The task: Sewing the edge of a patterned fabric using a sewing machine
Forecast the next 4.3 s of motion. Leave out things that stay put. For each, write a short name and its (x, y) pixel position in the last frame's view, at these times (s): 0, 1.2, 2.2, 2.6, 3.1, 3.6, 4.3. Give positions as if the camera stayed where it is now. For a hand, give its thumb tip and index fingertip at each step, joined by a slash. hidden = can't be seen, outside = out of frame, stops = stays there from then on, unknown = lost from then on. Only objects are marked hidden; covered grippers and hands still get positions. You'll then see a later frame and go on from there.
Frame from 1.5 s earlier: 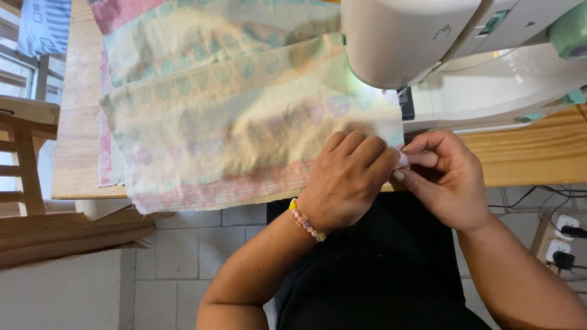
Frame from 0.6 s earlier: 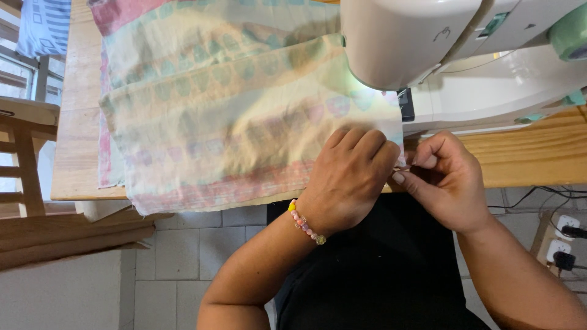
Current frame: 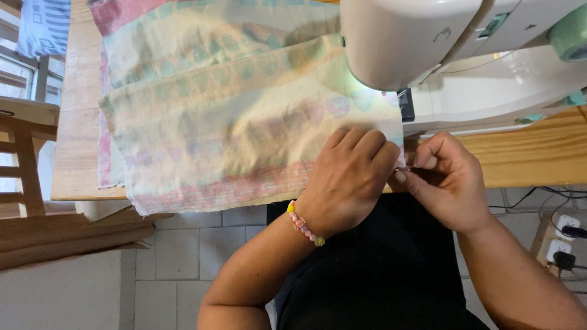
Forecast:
pastel striped patterned fabric piece: (240, 104) (241, 105) (244, 96) (244, 90) (235, 90) stops
left hand: (394, 167)/(386, 164) (392, 171)/(391, 169) (387, 167)/(392, 159) (382, 166)/(388, 156) (360, 135)/(378, 100) (359, 135)/(377, 98) (358, 136)/(378, 94)
right hand: (399, 175)/(425, 168) (417, 169)/(427, 163) (426, 158)/(427, 143) (404, 176)/(386, 144) (408, 164)/(383, 150) (399, 169)/(382, 145) (403, 161)/(382, 141)

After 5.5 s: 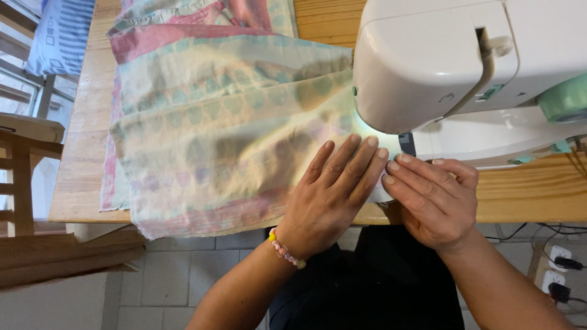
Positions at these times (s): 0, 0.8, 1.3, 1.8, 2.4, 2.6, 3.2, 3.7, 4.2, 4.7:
left hand: (369, 184)/(384, 154) (365, 176)/(382, 147) (362, 173)/(382, 144) (356, 169)/(380, 142) (351, 166)/(379, 139) (350, 164)/(379, 138) (346, 161)/(377, 133) (347, 153)/(373, 129) (346, 150)/(367, 130) (344, 146)/(369, 124)
right hand: (397, 192)/(385, 181) (403, 184)/(387, 178) (404, 187)/(387, 179) (407, 191)/(389, 184) (409, 190)/(390, 185) stops

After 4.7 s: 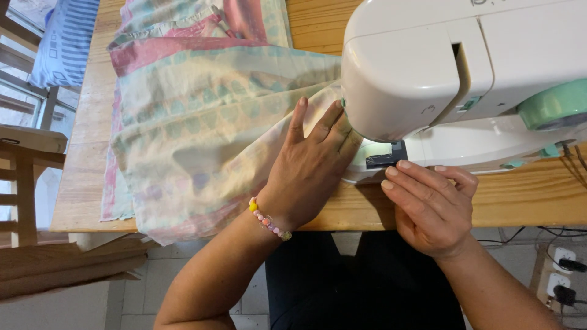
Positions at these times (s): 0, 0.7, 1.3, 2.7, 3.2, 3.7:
pastel striped patterned fabric piece: (236, 133) (236, 132) (233, 133) (229, 134) (222, 126) (213, 130)
left hand: (338, 150)/(362, 128) (341, 173)/(369, 146) (331, 165)/(366, 136) (324, 155)/(357, 126) (355, 85)/(364, 83) (341, 108)/(341, 105)
right hand: (406, 193)/(385, 187) (407, 194)/(387, 188) (404, 192)/(385, 188) (411, 189)/(388, 185) (458, 87)/(455, 80) (447, 131)/(435, 129)

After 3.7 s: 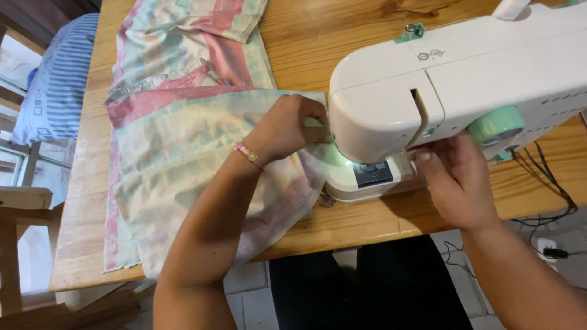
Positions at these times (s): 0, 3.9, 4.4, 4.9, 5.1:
pastel striped patterned fabric piece: (216, 167) (205, 166) (203, 167) (192, 173) (181, 183)
left hand: (328, 136)/(327, 133) (325, 152)/(326, 148) (288, 122)/(290, 120) (232, 151)/(230, 151) (261, 172)/(260, 172)

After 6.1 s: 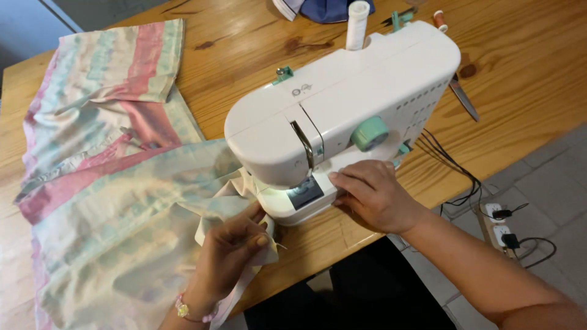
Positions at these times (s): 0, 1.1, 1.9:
pastel striped patterned fabric piece: (138, 240) (176, 246) (165, 270)
left hand: (269, 236)/(268, 242) (211, 241)/(191, 214) (320, 278)/(319, 249)
right hand: (335, 196)/(334, 176) (318, 195)/(324, 193) (339, 262)/(335, 254)

